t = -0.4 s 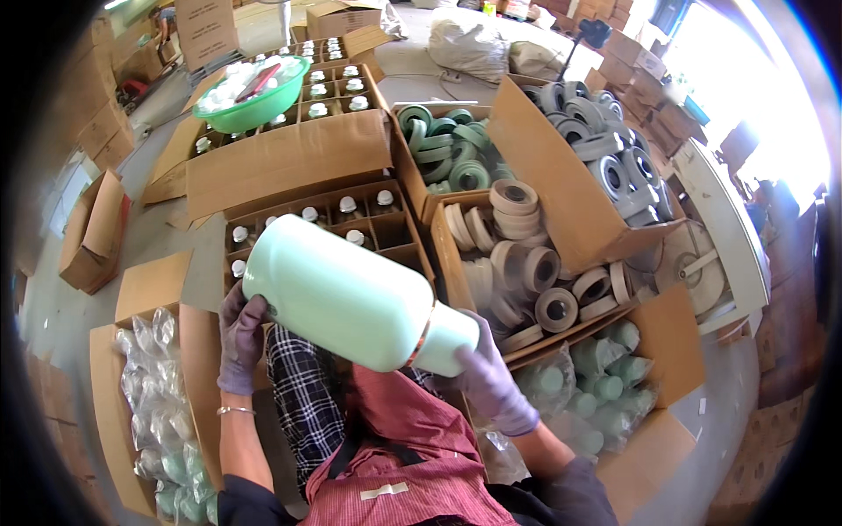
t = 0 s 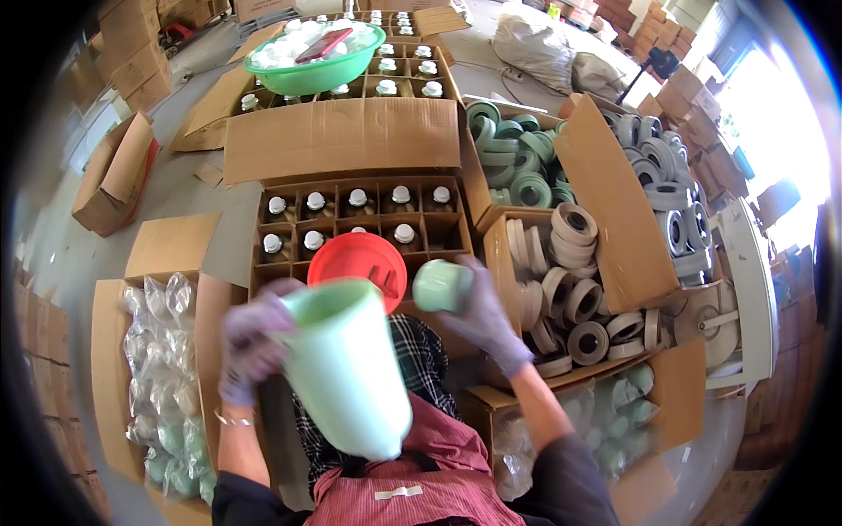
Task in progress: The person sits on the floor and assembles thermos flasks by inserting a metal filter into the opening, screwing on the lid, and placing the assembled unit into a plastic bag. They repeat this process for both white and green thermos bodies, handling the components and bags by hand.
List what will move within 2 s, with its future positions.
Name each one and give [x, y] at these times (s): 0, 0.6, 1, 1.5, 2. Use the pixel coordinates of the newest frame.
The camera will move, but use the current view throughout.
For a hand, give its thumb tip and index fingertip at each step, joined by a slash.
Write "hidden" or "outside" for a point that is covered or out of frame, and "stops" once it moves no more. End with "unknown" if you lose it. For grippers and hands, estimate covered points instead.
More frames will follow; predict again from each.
mint green thermos body: [345, 368] [372, 409] [372, 409] [372, 409] [319, 432]
mint green thermos cup lid: [441, 285] [358, 282] stops
silver glass thermos liner: [445, 239] [403, 239] [396, 235] [313, 343] [340, 433]
left hand: [293, 341]/[294, 324] [321, 326]/[349, 337] [339, 244]/[333, 217] [300, 345]/[286, 276] [314, 451]/[297, 411]
right hand: [437, 316]/[459, 262] [403, 245]/[398, 230] [455, 248]/[469, 217] [435, 395]/[427, 361] [377, 482]/[336, 405]

